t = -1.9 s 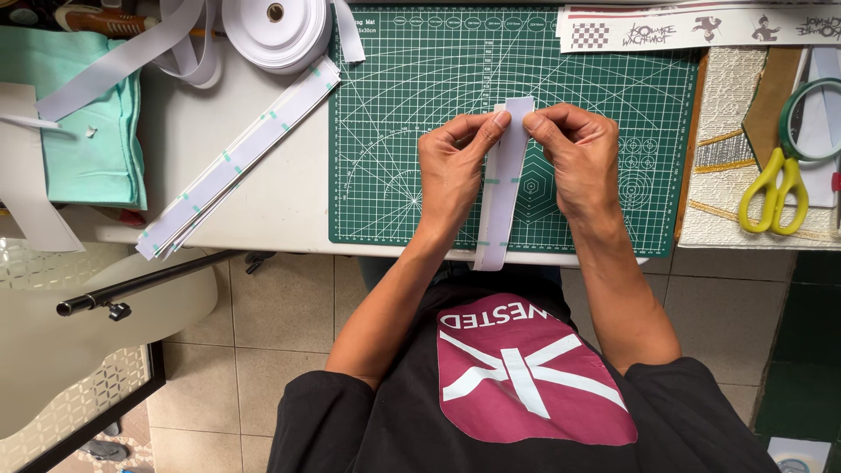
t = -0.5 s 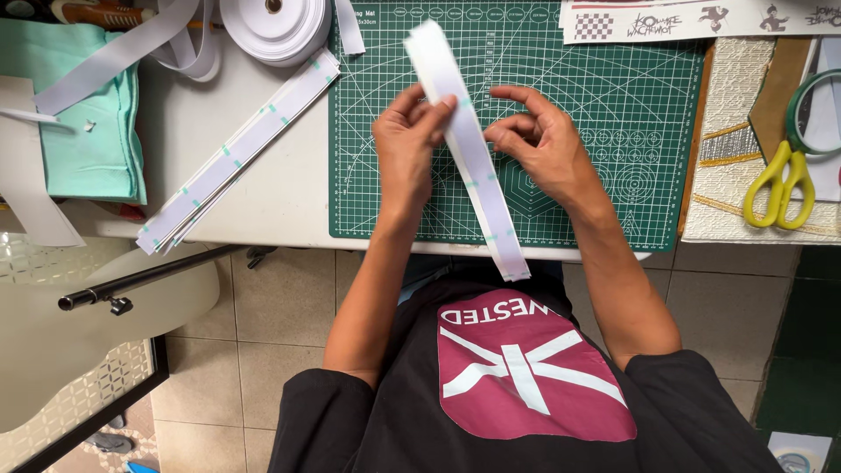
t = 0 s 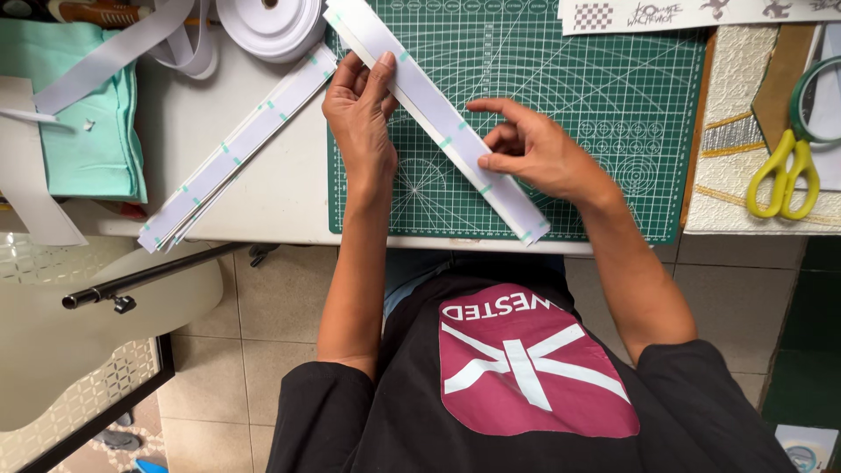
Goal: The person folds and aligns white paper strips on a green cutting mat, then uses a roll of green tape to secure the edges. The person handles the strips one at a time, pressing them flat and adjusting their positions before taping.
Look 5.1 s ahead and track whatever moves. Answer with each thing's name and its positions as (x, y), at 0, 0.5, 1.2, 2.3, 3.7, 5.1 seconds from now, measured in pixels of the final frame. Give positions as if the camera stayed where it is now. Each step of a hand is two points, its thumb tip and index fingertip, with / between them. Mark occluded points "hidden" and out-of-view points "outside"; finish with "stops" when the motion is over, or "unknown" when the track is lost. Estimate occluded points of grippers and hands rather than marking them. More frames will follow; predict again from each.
white ribbon strip with green tape tabs: (438, 118) (432, 116) (431, 118) (405, 88) (237, 151) (237, 151)
left hand: (384, 59)/(381, 47) (364, 75)/(365, 74) (358, 84)/(353, 72) (369, 69)/(364, 46) (200, 235)/(191, 231) (517, 7)/(510, 6)
right hand: (479, 164)/(469, 104) (532, 88)/(532, 45) (555, 202)/(559, 182) (532, 137)/(505, 121) (355, 39)/(334, 2) (687, 40)/outside

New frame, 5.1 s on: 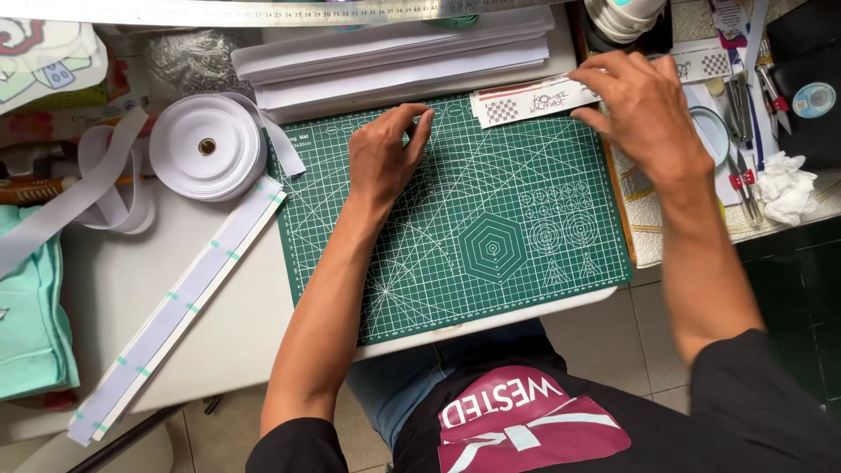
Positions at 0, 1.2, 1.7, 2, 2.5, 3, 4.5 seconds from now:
printed paper strip with checkered ends: (607, 88) (494, 228) (485, 233) (486, 231) (461, 237) (456, 226) (446, 217)
right hand: (576, 113)/(576, 80) (463, 257)/(462, 235) (532, 229)/(534, 214) (537, 229)/(542, 217) (529, 247)/(529, 227) (524, 245)/(530, 223) (533, 237)/(539, 213)

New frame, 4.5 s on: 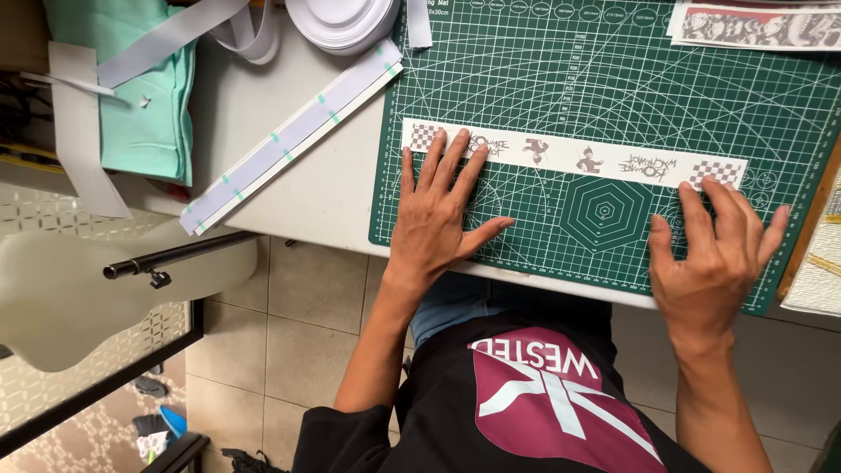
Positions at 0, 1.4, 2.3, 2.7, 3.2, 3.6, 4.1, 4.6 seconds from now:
left hand: (515, 226)/(482, 148) (498, 219)/(465, 141) (531, 209)/(493, 129) (546, 196)/(508, 119) (522, 183)/(490, 120) (509, 8)/outside outside outside
right hand: (654, 215)/(680, 189) (633, 218)/(661, 192) (685, 215)/(708, 191) (713, 205)/(732, 180) (681, 196)/(714, 168) (645, 197)/(684, 164) (628, 197)/(667, 165) (630, 197)/(665, 165)

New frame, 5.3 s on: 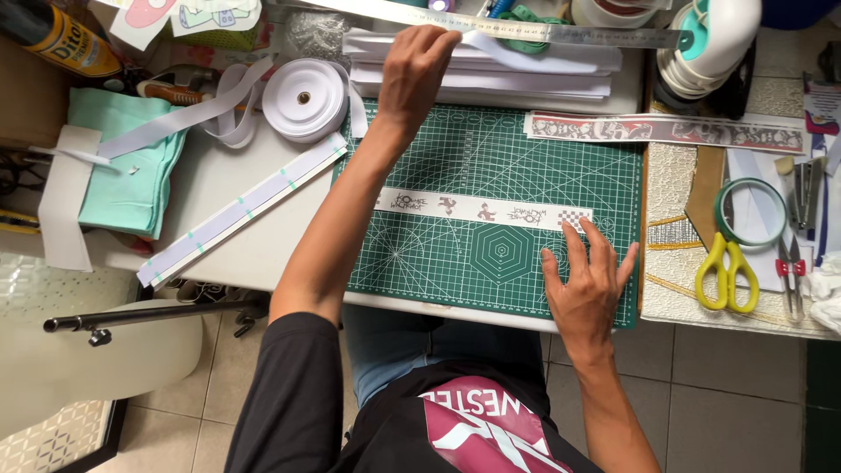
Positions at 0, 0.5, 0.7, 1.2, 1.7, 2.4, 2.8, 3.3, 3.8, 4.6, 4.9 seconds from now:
plain white ribbon strip: (506, 55) (487, 332) (479, 357) (481, 313) (487, 246) (467, 233) (463, 239) (468, 241) (490, 245) (474, 245) (467, 245)
left hand: (461, 31)/(467, 14) (519, 285)/(517, 275) (499, 315)/(516, 298) (408, 317)/(405, 301) (365, 232)/(364, 238) (338, 215)/(337, 209) (336, 220)/(335, 213) (337, 223)/(335, 217) (348, 222)/(345, 214) (340, 228)/(336, 218) (336, 224)/(333, 216)
right hand: (543, 253)/(563, 229) (572, 301)/(570, 263) (521, 328)/(506, 315) (563, 327)/(563, 324) (606, 261)/(608, 258) (600, 250)/(609, 245) (595, 258)/(617, 243) (598, 262)/(618, 248) (619, 278)/(625, 266) (612, 267)/(629, 252) (606, 264)/(631, 254)

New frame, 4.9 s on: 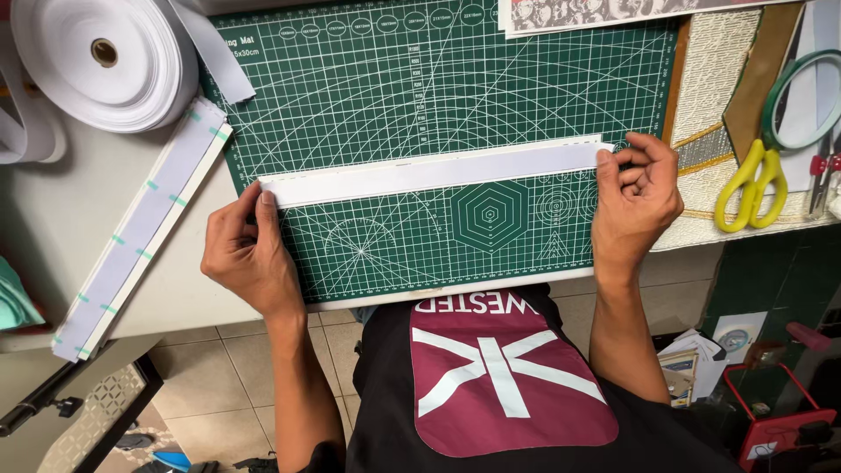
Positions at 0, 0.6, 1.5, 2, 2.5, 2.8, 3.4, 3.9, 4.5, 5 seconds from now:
plain white ribbon strip: (436, 173) (445, 175) (456, 167) (443, 175) stops
left hand: (265, 192)/(255, 182) (282, 187)/(271, 179) (324, 200)/(307, 185) (471, 246)/(429, 178) (462, 244)/(421, 179) (452, 241)/(413, 180) (447, 239)/(413, 182) (448, 238)/(414, 182) (459, 227)/(420, 173) (468, 226)/(432, 171)
right hand: (599, 151)/(630, 135) (615, 153)/(636, 134) (616, 147)/(629, 137) (614, 141)/(624, 139) (611, 147)/(622, 138) (602, 148)/(617, 138) (596, 146)/(614, 135) (601, 143)/(621, 134) (595, 180)/(595, 162) (603, 174)/(600, 159)

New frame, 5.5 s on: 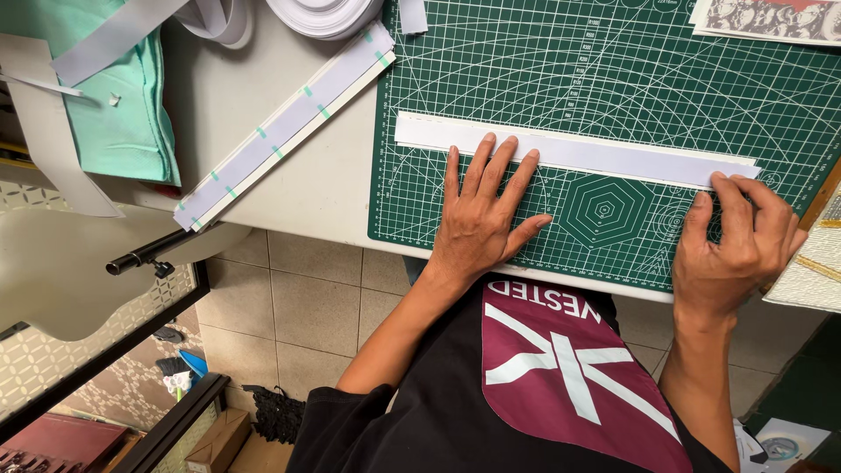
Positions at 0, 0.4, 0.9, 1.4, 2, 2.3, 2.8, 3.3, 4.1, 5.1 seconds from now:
left hand: (554, 223)/(536, 159) (554, 225)/(537, 160) (523, 203)/(500, 143) (473, 186)/(443, 136) (447, 155)/(422, 122) (581, 213)/(565, 149) (637, 251)/(628, 168) (640, 254)/(628, 168) (636, 235)/(625, 165) (663, 250)/(682, 176)
right hand: (708, 214)/(714, 197) (709, 213)/(713, 198) (708, 210)/(712, 195) (704, 211)/(711, 194) (691, 207)/(700, 187) (681, 196)/(694, 182) (693, 197)/(714, 177) (691, 197)/(706, 180) (677, 194)/(696, 179) (777, 219)/(801, 210)

